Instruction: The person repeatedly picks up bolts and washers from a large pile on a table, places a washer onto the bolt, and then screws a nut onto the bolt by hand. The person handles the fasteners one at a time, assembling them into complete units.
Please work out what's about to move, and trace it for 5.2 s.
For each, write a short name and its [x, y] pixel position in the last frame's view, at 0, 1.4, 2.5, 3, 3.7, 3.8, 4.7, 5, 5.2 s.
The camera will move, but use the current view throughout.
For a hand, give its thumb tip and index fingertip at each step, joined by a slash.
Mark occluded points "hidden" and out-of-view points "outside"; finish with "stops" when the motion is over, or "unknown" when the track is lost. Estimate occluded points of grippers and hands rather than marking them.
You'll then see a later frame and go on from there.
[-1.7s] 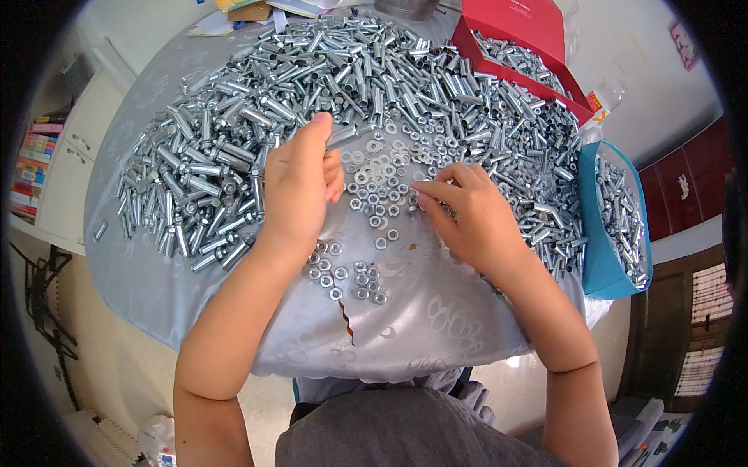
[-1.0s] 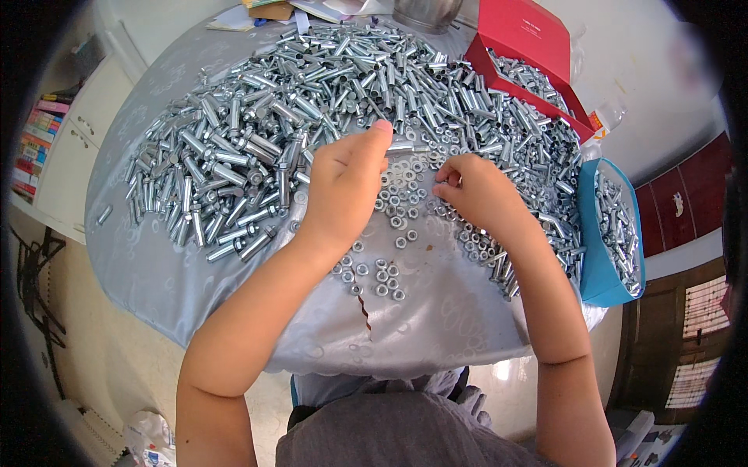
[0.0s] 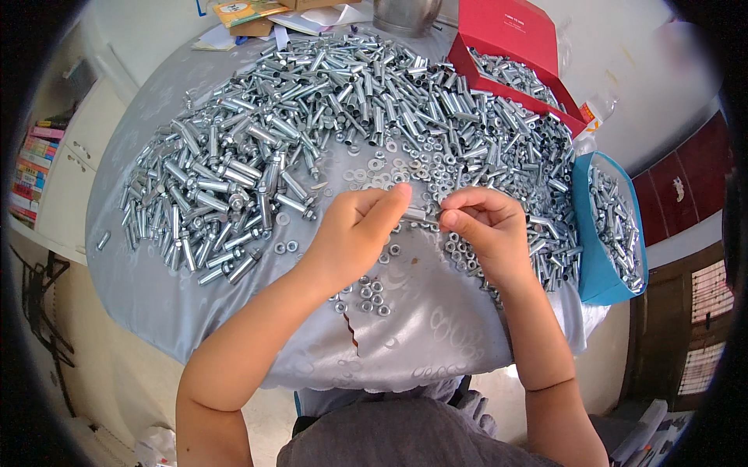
steel anchor bolt with sleeve: [414, 214] [410, 215] [387, 187] [393, 198] [400, 207] [401, 208] [412, 219] stops
flat steel washer: [439, 216] [425, 218] [401, 187] [407, 200] [412, 208] [414, 209] [426, 220] stops
small steel lock washer: hidden hidden hidden hidden hidden [427, 235] [437, 220] [435, 220] [430, 221]
left hand: [400, 187]/[379, 236] [406, 184]/[379, 231] [379, 163]/[349, 211] [386, 174]/[356, 219] [394, 181]/[365, 225] [395, 182]/[367, 226] [406, 191]/[378, 236] stops
right hand: [445, 219]/[444, 204] [428, 235]/[434, 211] [441, 232]/[437, 219] [438, 251]/[443, 239] [437, 243]/[437, 230] [438, 244]/[437, 229] [444, 222]/[443, 213] [441, 224]/[443, 212] [437, 231]/[437, 214]

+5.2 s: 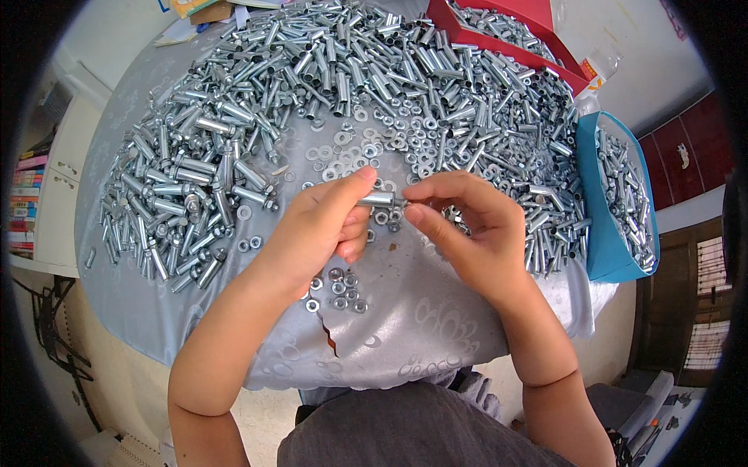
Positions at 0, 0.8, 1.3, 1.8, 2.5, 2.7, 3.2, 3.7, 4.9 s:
steel anchor bolt with sleeve: [378, 200] [368, 184] [373, 192] [378, 197] [388, 209] [378, 197] [392, 212] [398, 220] [393, 218]
flat steel washer: [394, 200] [383, 184] [388, 192] [393, 198] [402, 212] [394, 201] [405, 215] [414, 223] [407, 222]
small steel lock washer: [403, 202] [388, 185] [392, 193] [396, 199] [406, 213] [397, 202] [408, 216] [416, 223] [409, 223]
steel hex nut: hidden [394, 227] [403, 197] [410, 201] [417, 215] [403, 204] [413, 218] [421, 225] [414, 224]
left hand: [370, 169]/[342, 223] [356, 156]/[332, 212] [363, 163]/[331, 216] [369, 167]/[336, 220] [374, 169]/[355, 230] [365, 164]/[346, 226] [380, 178]/[359, 236] [384, 184]/[368, 243] [382, 182]/[370, 240]
right hand: [413, 214]/[412, 193] [400, 235]/[411, 214] [414, 209]/[418, 197] [418, 201]/[410, 188] [427, 220]/[414, 195] [411, 226]/[408, 196] [405, 237]/[422, 210] [410, 243]/[416, 220] [405, 231]/[413, 218]

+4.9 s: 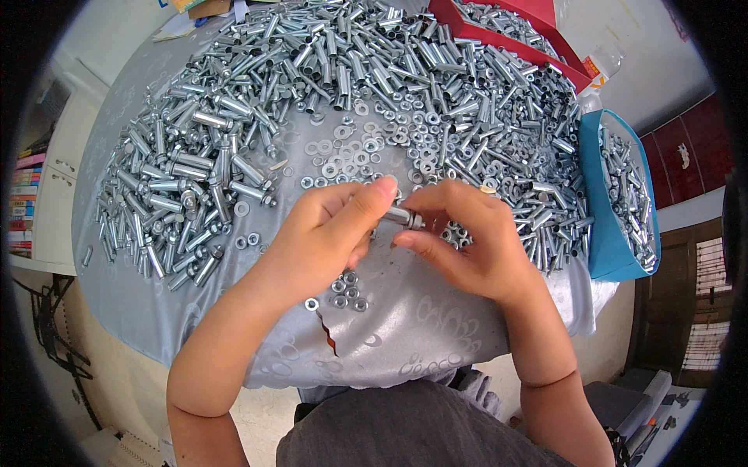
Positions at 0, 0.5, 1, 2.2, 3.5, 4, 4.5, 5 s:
steel anchor bolt with sleeve: [397, 215] [403, 219] [403, 235] [341, 136] hidden hidden hidden hidden
flat steel washer: [411, 218] [415, 228] [418, 237] hidden hidden hidden hidden hidden
small steel lock washer: [414, 219] [418, 229] [421, 239] hidden hidden hidden hidden hidden
steel hex nut: [418, 221] [422, 231] [426, 241] hidden hidden hidden hidden hidden
left hand: [386, 177]/[372, 237] [391, 184]/[375, 246] [398, 199]/[384, 249] [318, 133]/[311, 178] [306, 119]/[340, 157] [310, 123]/[339, 164] [314, 124]/[342, 167] [313, 131]/[339, 171]
right hand: [409, 228]/[418, 215] [412, 229]/[422, 225] [404, 260]/[434, 246] [460, 168]/[457, 192] [501, 168]/[489, 163] [504, 175]/[498, 169] [556, 146]/[548, 139] [561, 155]/[564, 152]

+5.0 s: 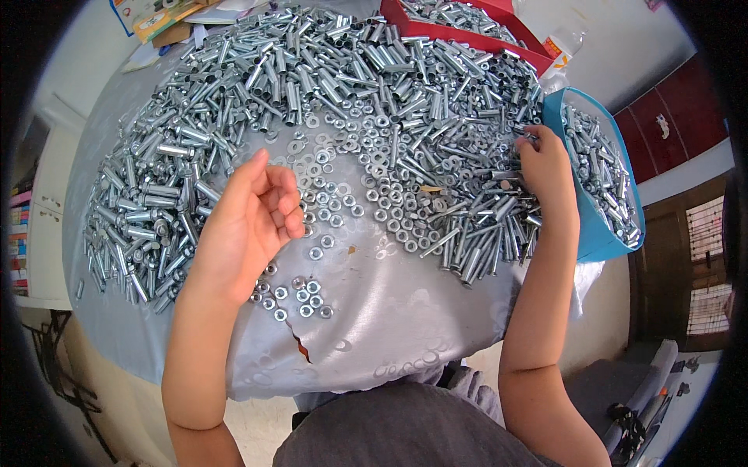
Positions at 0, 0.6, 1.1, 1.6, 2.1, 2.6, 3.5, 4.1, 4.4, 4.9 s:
bare steel bolt: hidden [514, 134] [481, 134] [448, 171] [504, 180] [422, 218] [416, 179] [381, 203] [365, 223] [276, 177]
steel sleeve tube: hidden hidden hidden hidden [460, 199] [372, 215] [367, 215] [370, 219] [361, 229] [274, 169]
left hand: [259, 152]/[287, 187] [261, 152]/[291, 190] [266, 153]/[296, 193] [272, 156]/[302, 195] [278, 159]/[304, 200] [356, 225]/[359, 205] [340, 220]/[347, 214] [357, 235]/[360, 224] [361, 242]/[366, 216] [265, 156]/[280, 140]
right hand: [525, 140]/[528, 137] [510, 134]/[513, 145] [466, 129]/[468, 135] [418, 166]/[428, 167] [482, 199]/[484, 188] [394, 225]/[389, 202] [446, 140]/[399, 174] [395, 180]/[355, 194] [374, 209]/[343, 189] [375, 209]/[367, 200]

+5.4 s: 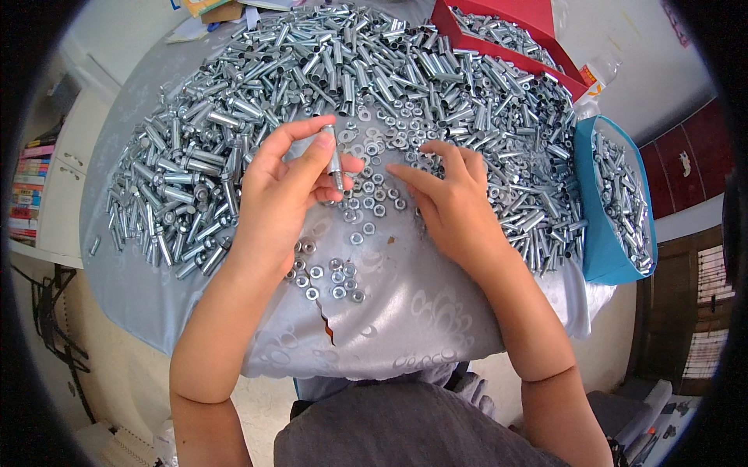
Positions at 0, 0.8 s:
right hand: [419, 189]/[403, 172] [416, 222]/[407, 207]

